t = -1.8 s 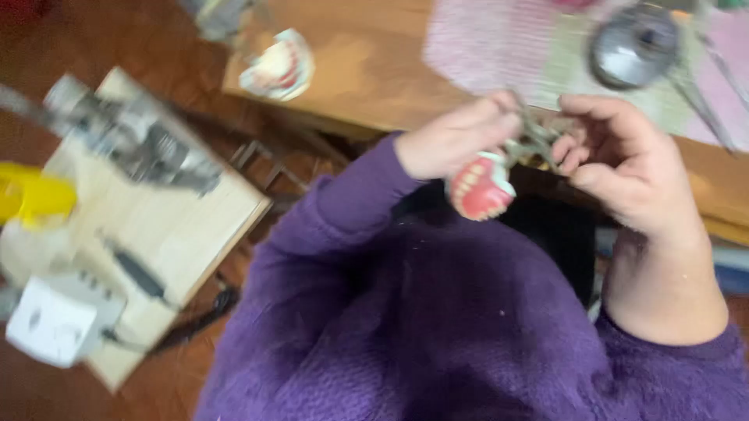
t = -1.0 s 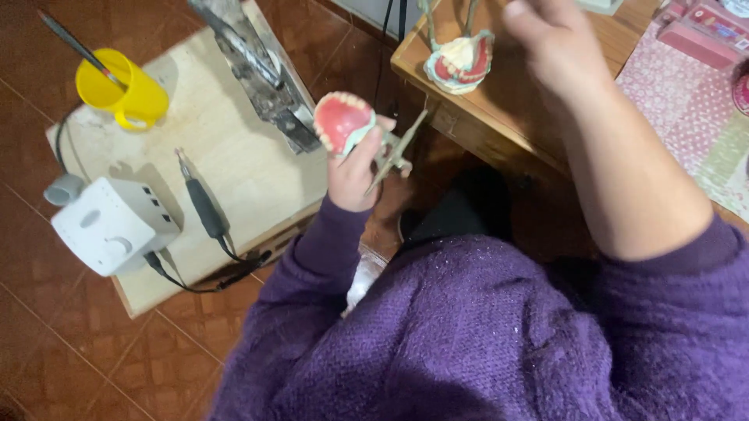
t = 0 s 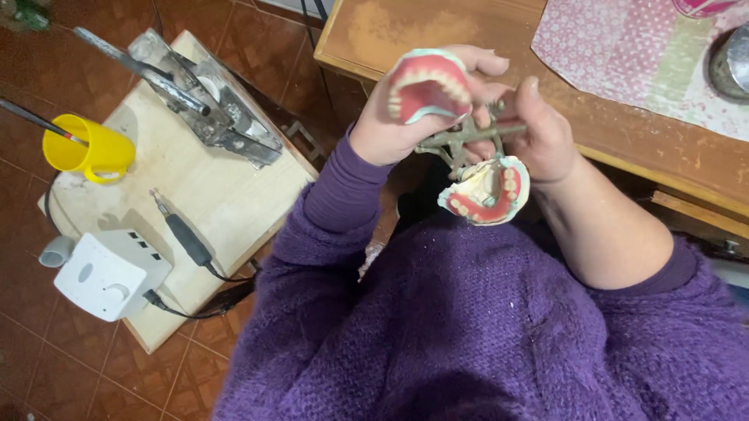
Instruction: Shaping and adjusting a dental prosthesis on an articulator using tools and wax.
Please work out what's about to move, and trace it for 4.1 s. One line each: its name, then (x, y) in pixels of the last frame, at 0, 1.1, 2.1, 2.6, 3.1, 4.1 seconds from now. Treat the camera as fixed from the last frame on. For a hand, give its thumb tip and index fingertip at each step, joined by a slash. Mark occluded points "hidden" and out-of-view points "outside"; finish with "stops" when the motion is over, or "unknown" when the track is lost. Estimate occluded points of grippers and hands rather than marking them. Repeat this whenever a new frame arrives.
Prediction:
upper denture cast on articulator arm: (429, 88) (428, 34) (591, 67) (602, 66) (611, 78) (623, 79)
lower denture cast on articulator base: (486, 192) (489, 140) (558, 119) (571, 117) (581, 127) (592, 136)
left hand: (470, 119)/(488, 73) (453, 58)/(468, 13) (556, 145)/(606, 23) (569, 162)/(608, 29) (568, 170)/(623, 41) (577, 165)/(642, 43)
right hand: (530, 78)/(482, 132) (518, 186)/(507, 88) (591, 165)/(630, 86) outside outside (717, 111)/outside

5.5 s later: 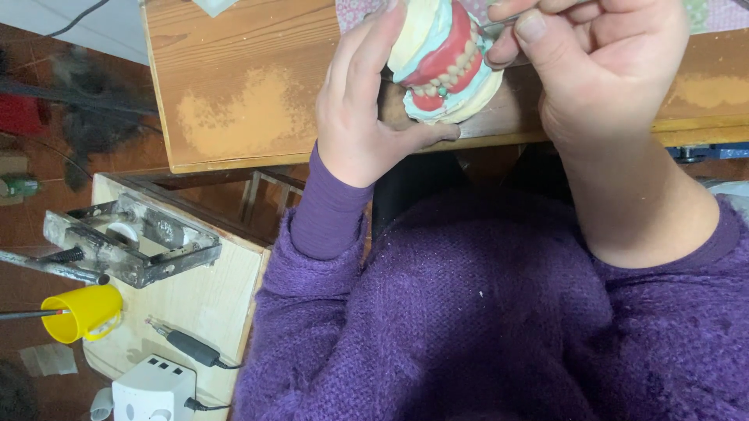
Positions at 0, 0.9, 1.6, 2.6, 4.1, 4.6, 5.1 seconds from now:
lower denture cast on articulator base: (459, 94) (459, 87) (457, 83) (456, 81) (446, 79) stops
metal wax carving tool: (515, 19) (592, 17) (566, 21) hidden (530, 39) (547, 25) hidden
left hand: (453, 137)/(400, 12) (464, 124)/(396, 8) (472, 114)/(389, 11) (467, 122)/(392, 15) (472, 120)/(381, 17) stops
right hand: (528, 13)/outside (538, 18)/(548, 5) (510, 13)/(522, 22) (522, 6)/(532, 9) (500, 27)/(505, 43) (519, 28)/(527, 11) (509, 11)/(515, 9)

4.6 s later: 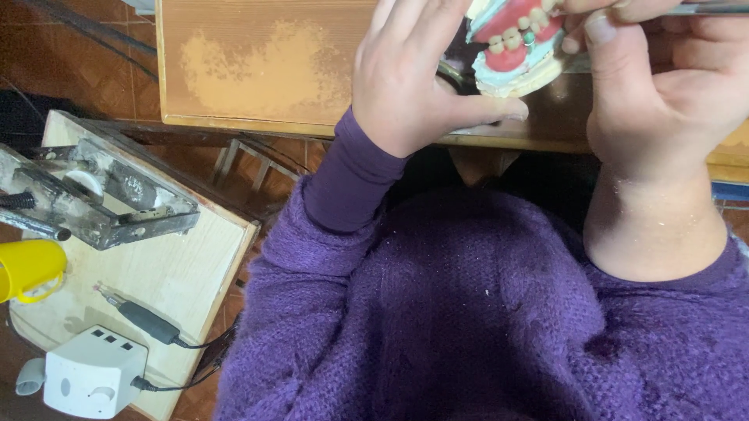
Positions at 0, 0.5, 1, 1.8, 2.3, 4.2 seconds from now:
upper denture cast on articulator arm: (506, 14) (502, 14) (501, 13) (497, 10) outside outside
lower denture cast on articulator base: (522, 64) (523, 63) (524, 62) (524, 60) (520, 52) (523, 48)
metal wax carving tool: (691, 9) hidden hidden hidden outside hidden
left hand: (525, 112)/outside (524, 109)/outside (523, 111)/outside (520, 109)/outside (516, 108)/outside (499, 109)/outside
right hand: (614, 20)/(632, 2) outside outside outside outside unknown

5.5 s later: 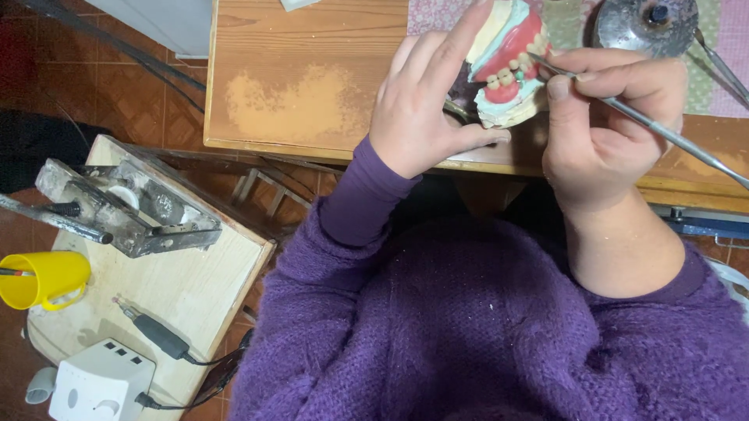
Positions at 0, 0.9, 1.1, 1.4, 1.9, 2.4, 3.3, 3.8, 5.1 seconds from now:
metal wax carving tool: (638, 117) (639, 123) (637, 131) (635, 136) (637, 134) (641, 110) (612, 151) (601, 158) (582, 162)
right hand: (557, 74)/(602, 81) (556, 78)/(596, 87) (554, 76)/(590, 88) (554, 75)/(582, 89) (551, 81)/(576, 94) (558, 83)/(589, 87) (536, 87)/(552, 108) (528, 86)/(557, 109) (518, 93)/(538, 124)

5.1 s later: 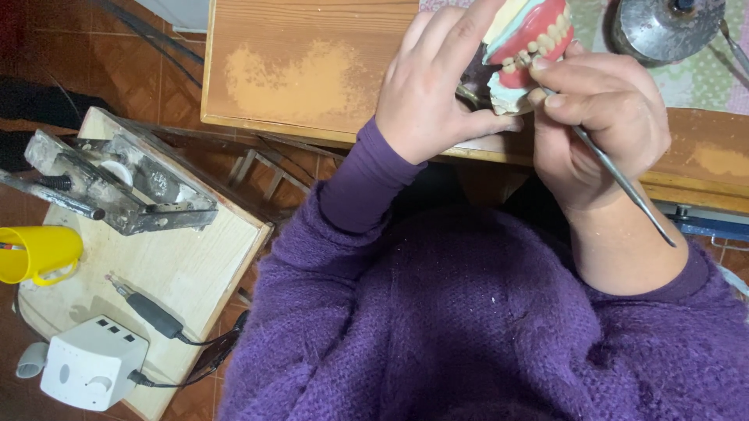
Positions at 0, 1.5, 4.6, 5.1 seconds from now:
upper denture cast on articulator arm: (527, 26) (526, 20) (511, 34) (499, 65)
lower denture cast on articulator base: (523, 82) (526, 82) (525, 95) (524, 127)
metal wax carving tool: (599, 153) (637, 132) hidden (655, 150)
left hand: (515, 128)/outside (518, 127)/outside (489, 116)/(485, 0) (513, 135)/(492, 10)
right hand: (535, 78)/(555, 111) (546, 78)/(573, 96) outside (573, 133)/(632, 114)

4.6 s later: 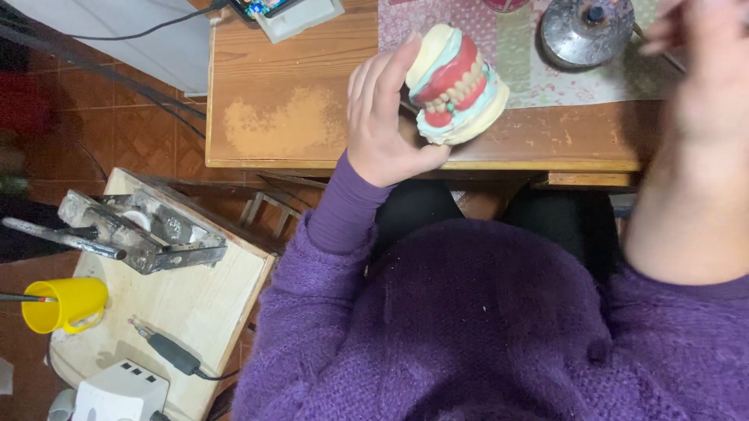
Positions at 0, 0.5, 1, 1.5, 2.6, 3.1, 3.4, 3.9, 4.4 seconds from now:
upper denture cast on articulator arm: (445, 66) (434, 91) (437, 112) (442, 100) (460, 62) stops
lower denture cast on articulator base: (467, 112) (465, 139) (466, 160) (475, 142) (473, 113) stops
metal wax carving tool: hidden (574, 144) (562, 187) (573, 165) (599, 56) (597, 56) (586, 56) (590, 56) (582, 48)
left hand: (446, 134)/(413, 43) (468, 147)/(412, 51) (468, 137)/(435, 72) (473, 145)/(430, 61) (450, 126)/(450, 30) (449, 128)/(450, 30) (444, 129)/(448, 30) (441, 133)/(452, 31) (444, 127)/(451, 30)
right hand: outside (506, 138)/(548, 117) (477, 187)/(542, 172) (494, 155)/(545, 131) (534, 73)/(569, 49) (533, 73)/(567, 50) (529, 78)/(560, 57) (535, 73)/(568, 55) (537, 65)/(549, 49)

